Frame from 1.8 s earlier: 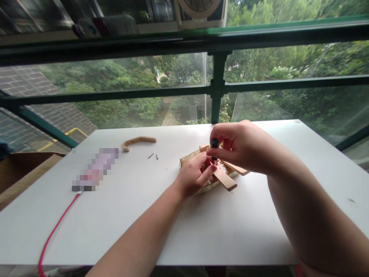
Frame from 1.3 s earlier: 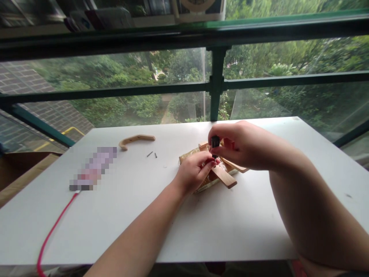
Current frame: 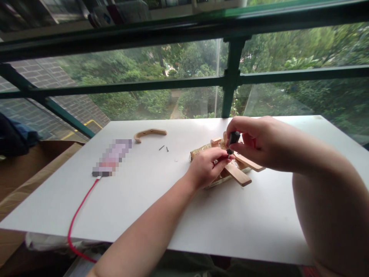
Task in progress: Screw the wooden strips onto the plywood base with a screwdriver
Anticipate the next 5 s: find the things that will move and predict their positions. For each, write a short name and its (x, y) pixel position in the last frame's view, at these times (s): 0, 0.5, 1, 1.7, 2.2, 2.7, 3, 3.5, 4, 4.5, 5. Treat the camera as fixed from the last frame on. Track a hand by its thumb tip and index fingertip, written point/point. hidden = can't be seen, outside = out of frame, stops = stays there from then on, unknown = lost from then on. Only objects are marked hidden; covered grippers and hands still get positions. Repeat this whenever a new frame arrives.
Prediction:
left hand: (230, 160)/(232, 161) (229, 160)/(227, 158) (227, 159)/(230, 158) (227, 161)/(227, 158) (226, 161)/(229, 159) (224, 163)/(225, 162) (224, 163)/(225, 163) (222, 163)/(227, 161) (223, 163)/(226, 163) (222, 162)/(227, 162) (228, 160)/(226, 158)
right hand: (237, 147)/(233, 143) (231, 147)/(234, 141) (240, 144)/(229, 141) (232, 147)/(230, 138) (236, 144)/(236, 140) (231, 144)/(240, 138) (235, 144)/(227, 140) (243, 144)/(226, 139) (241, 144)/(226, 141) (236, 142)/(228, 136) (227, 143)/(235, 136)

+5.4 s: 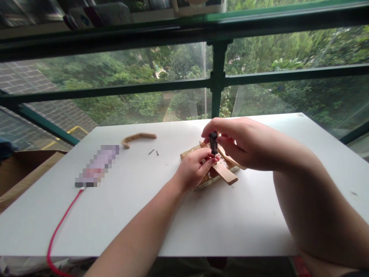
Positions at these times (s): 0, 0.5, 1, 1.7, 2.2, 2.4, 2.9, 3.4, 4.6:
left hand: (216, 159)/(215, 162) (213, 158)/(218, 161) (214, 160)/(216, 159) (214, 159)/(217, 161) (214, 161)/(216, 160) (216, 161)/(217, 160) (210, 159)/(214, 155) (213, 160)/(214, 160) (208, 163)/(217, 158)
right hand: (222, 143)/(206, 140) (216, 144)/(221, 139) (213, 142)/(213, 137) (212, 146)/(217, 145) (214, 149)/(205, 141) (223, 144)/(208, 142) (212, 144)/(219, 142) (207, 145)/(213, 140) (218, 142)/(214, 137)

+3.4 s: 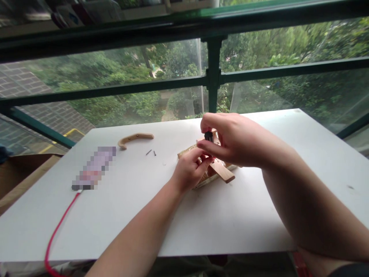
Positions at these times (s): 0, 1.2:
right hand: (203, 144)/(209, 138) (214, 141)/(210, 136)

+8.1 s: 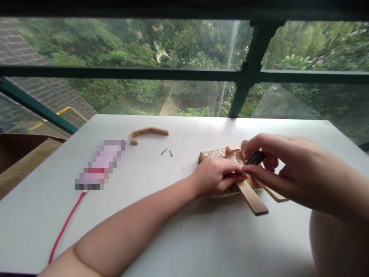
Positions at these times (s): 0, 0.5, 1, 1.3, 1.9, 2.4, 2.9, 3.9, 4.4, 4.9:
left hand: (243, 178)/(246, 178) (244, 176)/(241, 180) (231, 177)/(240, 174) (231, 180)/(240, 175) (240, 174)/(239, 177) (238, 174)/(236, 177) (240, 176)/(237, 179) (237, 175)/(237, 175) (239, 177)/(241, 175) (237, 174)/(240, 176)
right hand: (250, 168)/(251, 161) (274, 169)/(252, 161) (271, 168)/(256, 159) (260, 163)/(267, 162) (269, 170)/(249, 162) (252, 167)/(265, 168) (263, 177)/(246, 168) (254, 168)/(266, 168) (251, 170)/(258, 164) (265, 168)/(257, 164)

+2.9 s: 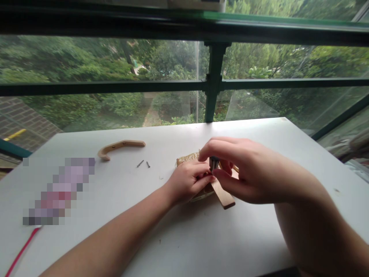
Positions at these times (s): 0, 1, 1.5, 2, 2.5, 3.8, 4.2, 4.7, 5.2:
small black screwdriver: (214, 162) (221, 158) (218, 159) (218, 159) (219, 158) hidden (214, 161) (214, 165) (218, 159)
left hand: (213, 176)/(212, 180) (210, 175)/(211, 176) (212, 177)/(214, 175) (210, 174)/(214, 176) (204, 180)/(211, 179) (209, 177)/(206, 180) (208, 176)/(210, 177) (204, 177)/(209, 179) (204, 179)/(215, 174)
right hand: (221, 172)/(206, 167) (215, 166)/(224, 164) (212, 168)/(219, 162) (222, 164)/(216, 162) (207, 157)/(232, 159) unknown

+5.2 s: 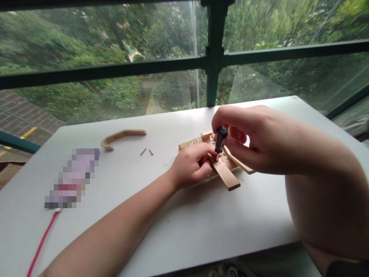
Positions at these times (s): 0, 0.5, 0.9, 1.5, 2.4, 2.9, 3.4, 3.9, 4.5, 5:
left hand: (207, 163)/(219, 157) (207, 164)/(219, 158) (205, 163)/(217, 159) (214, 160)/(216, 159) (206, 154)/(213, 154) (183, 146)/(183, 151) (207, 159)/(208, 159) (206, 157)/(214, 159) (215, 159)/(215, 158) (216, 159)/(217, 158)
right hand: (235, 140)/(224, 138) (235, 138)/(232, 139) (234, 141)/(236, 139) (209, 137)/(240, 143) (219, 146)/(224, 140) (217, 144)/(211, 143) (228, 148)/(208, 148) (220, 146)/(229, 141) (213, 150)/(222, 142) (223, 143)/(210, 142)

